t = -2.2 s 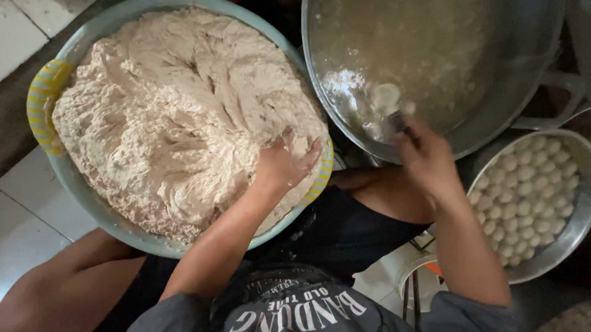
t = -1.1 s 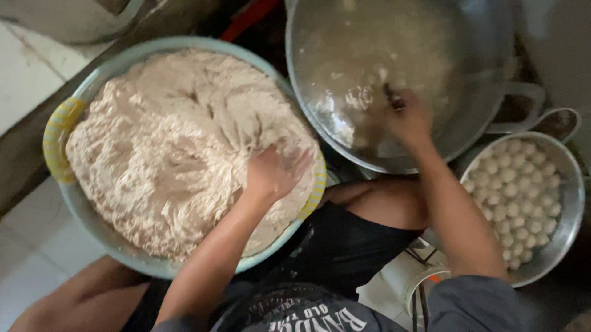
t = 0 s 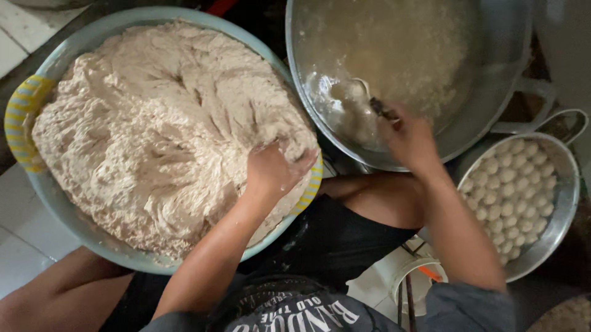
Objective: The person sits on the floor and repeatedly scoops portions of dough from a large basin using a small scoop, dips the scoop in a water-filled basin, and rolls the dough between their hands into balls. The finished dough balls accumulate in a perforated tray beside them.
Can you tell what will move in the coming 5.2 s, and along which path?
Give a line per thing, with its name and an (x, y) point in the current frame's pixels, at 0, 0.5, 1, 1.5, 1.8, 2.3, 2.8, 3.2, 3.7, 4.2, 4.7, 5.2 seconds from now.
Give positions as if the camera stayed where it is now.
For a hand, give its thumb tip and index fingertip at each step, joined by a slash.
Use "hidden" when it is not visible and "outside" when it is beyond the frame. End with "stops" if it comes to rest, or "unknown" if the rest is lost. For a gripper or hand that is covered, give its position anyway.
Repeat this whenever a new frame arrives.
small white scoop with black handle: (372, 101) (313, 161) (357, 83) (374, 59) (335, 120) (327, 121) (323, 131) (318, 136) (342, 117) (317, 134) (350, 61) (315, 145)
left hand: (314, 153)/(288, 146) (306, 161)/(291, 147) (311, 192)/(287, 160) (303, 137)/(269, 121) (302, 131)/(277, 116) (310, 134)/(289, 130) (307, 137)/(281, 125) (307, 143)/(284, 129) (307, 140)/(279, 126) (305, 148)/(275, 136) (310, 152)/(284, 138) (306, 148)/(288, 127)
right hand: (383, 118)/(384, 99) (331, 182)/(322, 159) (353, 98)/(352, 84) (375, 79)/(383, 60) (354, 138)/(349, 127) (347, 142)/(340, 124) (347, 149)/(342, 128) (339, 154)/(330, 135) (357, 141)/(352, 118) (334, 151)/(324, 131) (350, 74)/(353, 52) (331, 168)/(327, 143)

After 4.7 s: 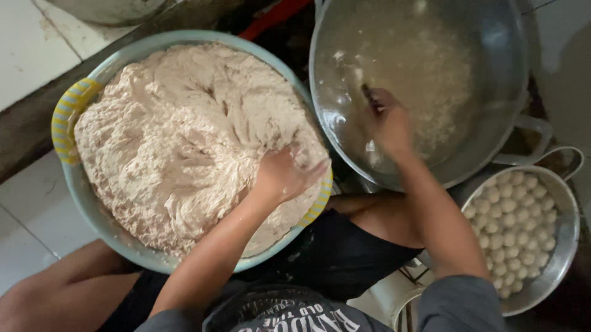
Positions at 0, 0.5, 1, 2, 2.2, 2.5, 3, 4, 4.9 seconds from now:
small white scoop with black handle: (365, 88) (329, 159) (354, 125) (299, 172) (231, 203) (91, 329) (386, 119) (337, 187) (365, 173)
left hand: (322, 167)/(298, 153) (318, 164)/(303, 143) (324, 162)/(299, 156) (217, 121)/(206, 128) (198, 60)/(153, 40) (274, 97)/(251, 82) (311, 225)/(294, 182) (322, 184)/(310, 174) (324, 170)/(300, 161)
right hand: (364, 99)/(368, 80) (342, 182)/(340, 158) (363, 148)/(362, 125) (329, 196)/(314, 170) (269, 227)/(214, 187) (203, 302)/(106, 247) (388, 148)/(393, 138) (355, 211)/(350, 191) (377, 194)/(375, 175)

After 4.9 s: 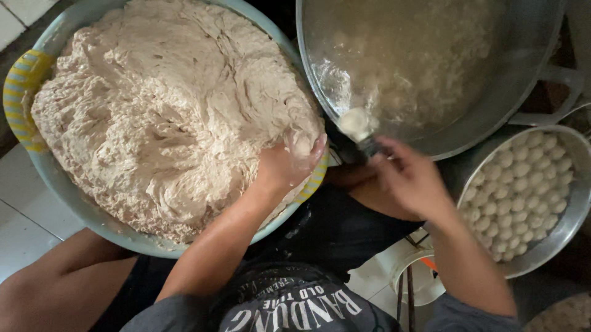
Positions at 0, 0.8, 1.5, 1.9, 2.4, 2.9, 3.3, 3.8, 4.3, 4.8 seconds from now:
small white scoop with black handle: (364, 138) (409, 108) (327, 163) (368, 138) (341, 157) (355, 141) (410, 106) (337, 156) (369, 141) (351, 154)
left hand: (318, 138)/(292, 128) (310, 153)/(276, 138) (313, 158)/(302, 143) (316, 154)/(288, 145) (320, 155)/(301, 143) (318, 162)/(299, 135) (312, 147)/(293, 140) (322, 153)/(303, 135) (319, 152)/(291, 142) (321, 149)/(304, 139)
right hand: (377, 161)/(375, 140) (419, 127)/(422, 114) (345, 184)/(339, 161) (378, 165)/(377, 142) (363, 179)/(359, 155) (364, 164)/(364, 145) (421, 122)/(424, 108) (354, 181)/(348, 158) (381, 165)/(379, 140) (367, 176)/(364, 152)

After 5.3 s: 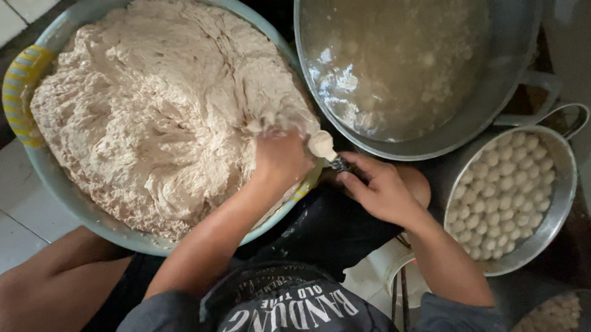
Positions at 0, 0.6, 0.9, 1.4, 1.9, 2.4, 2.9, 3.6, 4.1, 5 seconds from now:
small white scoop with black handle: (332, 157) (403, 103) (408, 96) (371, 134) (340, 150) (371, 134) (335, 155) (333, 154) (360, 129) (339, 145)
left hand: (307, 151)/(295, 136) (319, 157)/(287, 126) (315, 141)/(285, 105) (320, 135)/(301, 129) (318, 141)/(298, 127) (319, 140)/(296, 129) (320, 148)/(298, 131) (320, 152)/(302, 135) (321, 150)/(305, 132) (319, 144)/(308, 133)
right hand: (343, 176)/(338, 157) (398, 116)/(401, 98) (410, 113)/(421, 99) (381, 156)/(376, 143) (356, 170)/(349, 149) (380, 154)/(378, 135) (352, 178)/(343, 153) (350, 178)/(346, 153) (368, 152)/(366, 137) (350, 168)/(346, 148)

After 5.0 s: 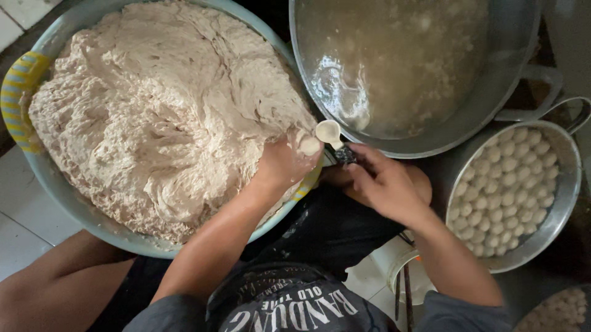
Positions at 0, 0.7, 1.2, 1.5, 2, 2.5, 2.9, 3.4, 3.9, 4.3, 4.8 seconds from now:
small white scoop with black handle: (338, 146) (393, 117) (328, 160) (356, 141) (359, 142) (327, 158) (400, 106) (393, 118) (328, 160) (390, 119) (332, 155)
left hand: (319, 145)/(307, 134) (317, 143)/(300, 144) (317, 156)/(308, 142) (319, 153)/(295, 149) (316, 146)/(302, 138) (306, 145)/(284, 138) (269, 130)/(232, 137) (319, 137)/(303, 133) (315, 157)/(303, 146) (314, 144)/(292, 137) (319, 153)/(305, 139)
right hand: (349, 168)/(345, 148) (401, 135)/(403, 113) (342, 180)/(335, 153) (366, 163)/(365, 136) (372, 167)/(373, 143) (339, 177)/(330, 158) (400, 124)/(402, 108) (400, 144)/(404, 129) (345, 179)/(334, 162) (397, 141)/(402, 118) (345, 176)/(340, 150)

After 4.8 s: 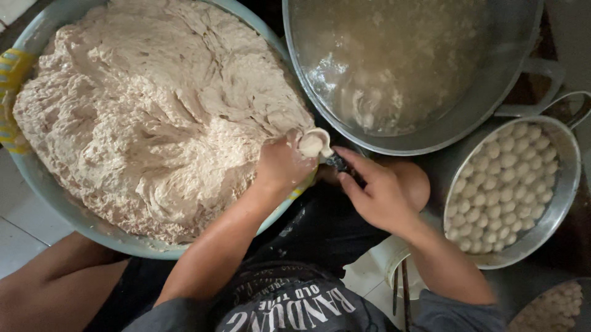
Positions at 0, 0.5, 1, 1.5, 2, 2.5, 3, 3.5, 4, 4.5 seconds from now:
small white scoop with black handle: (328, 154) (384, 121) (332, 152) (351, 128) (402, 86) (342, 142) (355, 136) (349, 138) (346, 137) (411, 97)
left hand: (315, 151)/(300, 136) (316, 145)/(291, 134) (315, 147)/(298, 133) (317, 162)/(287, 132) (303, 145)/(263, 131) (315, 140)/(303, 128) (314, 144)/(288, 135) (313, 138)/(294, 130) (314, 148)/(290, 132) (310, 130)/(293, 137)
right hand: (341, 176)/(336, 149) (389, 147)/(392, 122) (348, 177)/(343, 152) (361, 148)/(355, 132) (393, 97)/(406, 81) (357, 166)/(353, 147) (368, 161)/(361, 139) (367, 165)/(362, 141) (356, 161)/(352, 143) (411, 121)/(419, 104)

